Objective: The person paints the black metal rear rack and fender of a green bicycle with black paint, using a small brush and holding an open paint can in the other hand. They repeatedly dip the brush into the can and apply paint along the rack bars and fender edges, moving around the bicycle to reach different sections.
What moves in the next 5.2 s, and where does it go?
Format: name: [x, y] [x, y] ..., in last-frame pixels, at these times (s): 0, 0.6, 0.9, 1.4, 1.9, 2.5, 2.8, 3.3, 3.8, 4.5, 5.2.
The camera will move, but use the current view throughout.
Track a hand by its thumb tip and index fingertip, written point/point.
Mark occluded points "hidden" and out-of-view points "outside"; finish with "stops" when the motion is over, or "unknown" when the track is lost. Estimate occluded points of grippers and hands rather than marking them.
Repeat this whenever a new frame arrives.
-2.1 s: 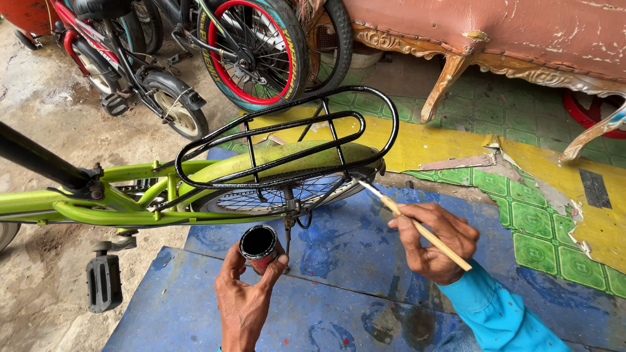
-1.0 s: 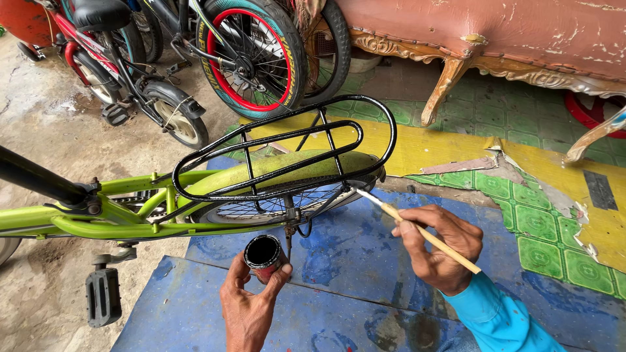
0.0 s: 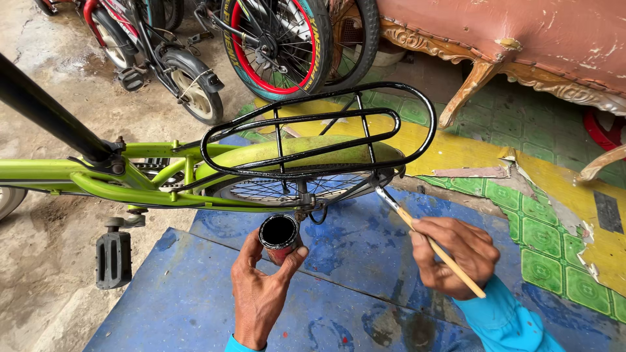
small red can of black paint: [281, 238] [263, 243] [261, 244] [274, 242] [273, 239] [262, 237] [253, 240] [261, 238] [271, 238] [275, 238] [287, 234]
wooden-handled paintbrush: [428, 241] [401, 266] [388, 270] [414, 248] [416, 240] [413, 246] [403, 253] [411, 256] [431, 245] [419, 242] [421, 247]
left hand: [304, 251]/[282, 231] [286, 256]/[267, 237] [282, 255]/[263, 237] [295, 255]/[274, 233] [297, 251]/[274, 232] [284, 247]/[262, 228] [278, 252]/[259, 233] [285, 249]/[267, 232] [295, 249]/[272, 230] [300, 250]/[277, 229] [310, 245]/[284, 222]
right hand: [419, 230]/[419, 220] [396, 256]/[392, 247] [384, 269]/[373, 254] [402, 239]/[401, 227] [407, 233]/[405, 221] [407, 237]/[401, 226] [397, 246]/[391, 234] [403, 245]/[396, 234] [427, 232]/[422, 223] [413, 232]/[411, 223] [417, 239]/[412, 229]

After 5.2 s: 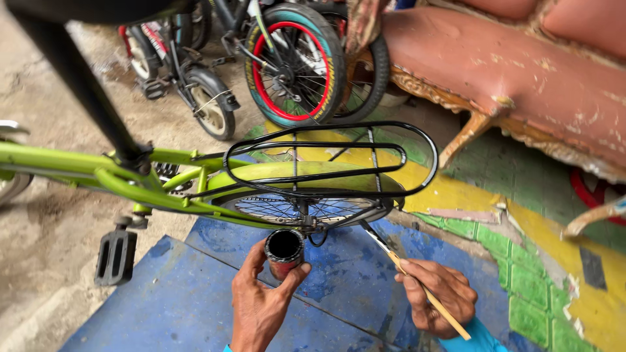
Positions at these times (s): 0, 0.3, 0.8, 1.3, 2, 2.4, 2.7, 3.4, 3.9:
small red can of black paint: [285, 253] [298, 252] [293, 254] [294, 254] [292, 243] [294, 241] [295, 241] [299, 243] [305, 250]
wooden-handled paintbrush: [415, 280] [461, 276] [462, 215] [464, 209] [385, 203] [369, 144] [376, 139] [382, 175] [345, 237]
left hand: [306, 267]/[283, 241] [318, 264]/[291, 238] [314, 269]/[288, 238] [314, 268]/[292, 238] [313, 252]/[286, 230] [316, 251]/[289, 227] [317, 251]/[289, 228] [319, 260]/[290, 225] [325, 269]/[299, 229]
right hand: [411, 272]/[407, 261] [457, 265]/[450, 252] [451, 203]/[448, 196] [448, 195]/[447, 189] [373, 196]/[369, 183] [353, 141]/[351, 149] [358, 139]/[358, 148] [365, 180]/[359, 179] [326, 245]/[322, 238]

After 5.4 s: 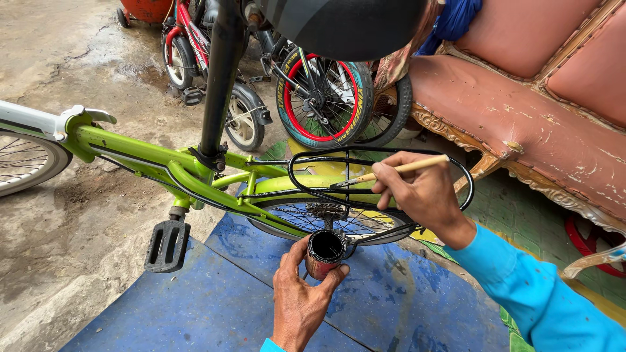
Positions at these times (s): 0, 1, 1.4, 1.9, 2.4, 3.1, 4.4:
small red can of black paint: [325, 254] [323, 255] [323, 255] [321, 255] [323, 256] [323, 253] [257, 237]
wooden-handled paintbrush: [389, 172] [433, 167] [432, 171] [384, 174] [437, 173] [443, 167] [326, 273]
left hand: [345, 269]/[315, 236] [343, 269]/[314, 238] [342, 270]/[314, 238] [342, 269]/[313, 240] [342, 271]/[314, 239] [342, 266]/[309, 238] [281, 245]/[256, 229]
right hand: [377, 169]/[374, 175] [423, 162]/[419, 170] [417, 165]/[415, 174] [372, 173]/[369, 179] [427, 168]/[424, 177] [429, 164]/[428, 173] [317, 277]/[317, 258]

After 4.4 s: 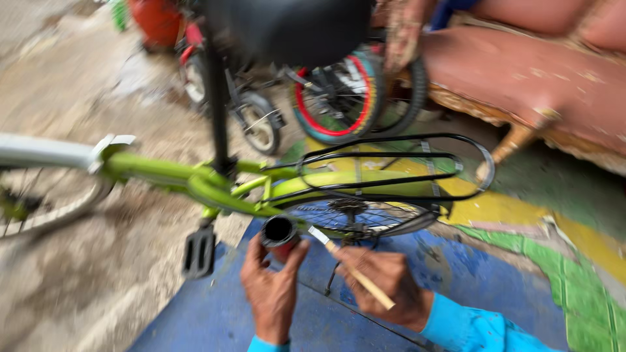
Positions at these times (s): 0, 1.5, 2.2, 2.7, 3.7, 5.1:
small red can of black paint: [281, 238] [275, 246] [276, 243] [239, 241] [248, 241] [287, 234]
wooden-handled paintbrush: [350, 267] [380, 305] [384, 306] [375, 303] [375, 307] [383, 300]
left hand: [304, 243]/[280, 230] [299, 256]/[284, 240] [301, 251]/[283, 238] [270, 245]/[249, 235] [278, 247]/[257, 234] [313, 240]/[284, 227]
right hand: [342, 271]/[340, 253] [371, 304]/[368, 294] [373, 305]/[370, 297] [363, 303]/[361, 295] [362, 308]/[361, 297] [371, 302]/[367, 289]

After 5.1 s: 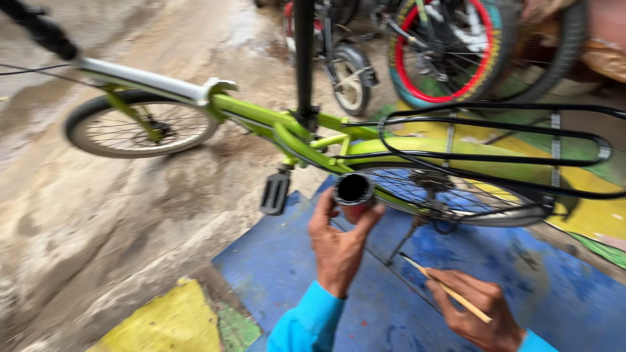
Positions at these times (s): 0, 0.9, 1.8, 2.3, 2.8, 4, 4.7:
small red can of black paint: [355, 196] [361, 197] [357, 191] [359, 192] [355, 194] [366, 194] [370, 194]
wooden-handled paintbrush: [445, 287] [445, 279] [422, 260] [412, 252] [424, 258] [432, 114] [427, 94]
left hand: [380, 207]/[353, 188] [386, 208]/[363, 188] [380, 199]/[356, 182] [382, 201]/[357, 183] [379, 202]/[355, 184] [394, 207]/[353, 176] [396, 209]/[356, 178]

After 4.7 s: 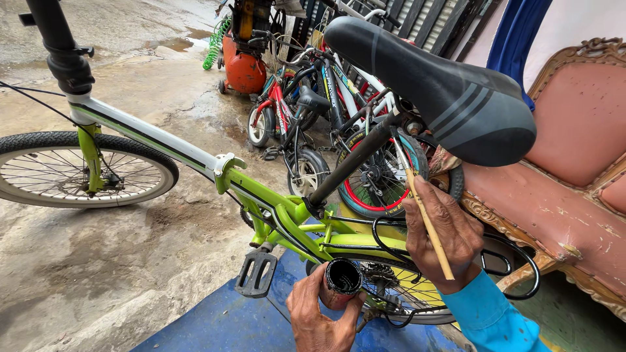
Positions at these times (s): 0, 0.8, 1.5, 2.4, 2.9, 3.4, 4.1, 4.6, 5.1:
small red can of black paint: [340, 284] [337, 284] [332, 283] [339, 305] [325, 296] [319, 296] [318, 292] [321, 291] [323, 290]
wooden-handled paintbrush: [423, 209] [424, 217] [408, 242] outside hidden hidden [411, 215] [394, 204] [394, 211]
left hand: [362, 300]/[330, 266] [360, 299]/[327, 265] [356, 298]/[323, 265] [357, 322]/[331, 284] [344, 311]/[319, 280] [339, 307]/[315, 281] [339, 306]/[309, 274] stops
right hand: [407, 197]/[418, 177] [407, 204]/[416, 183] [392, 227]/[395, 209] [437, 350]/[426, 337] unknown

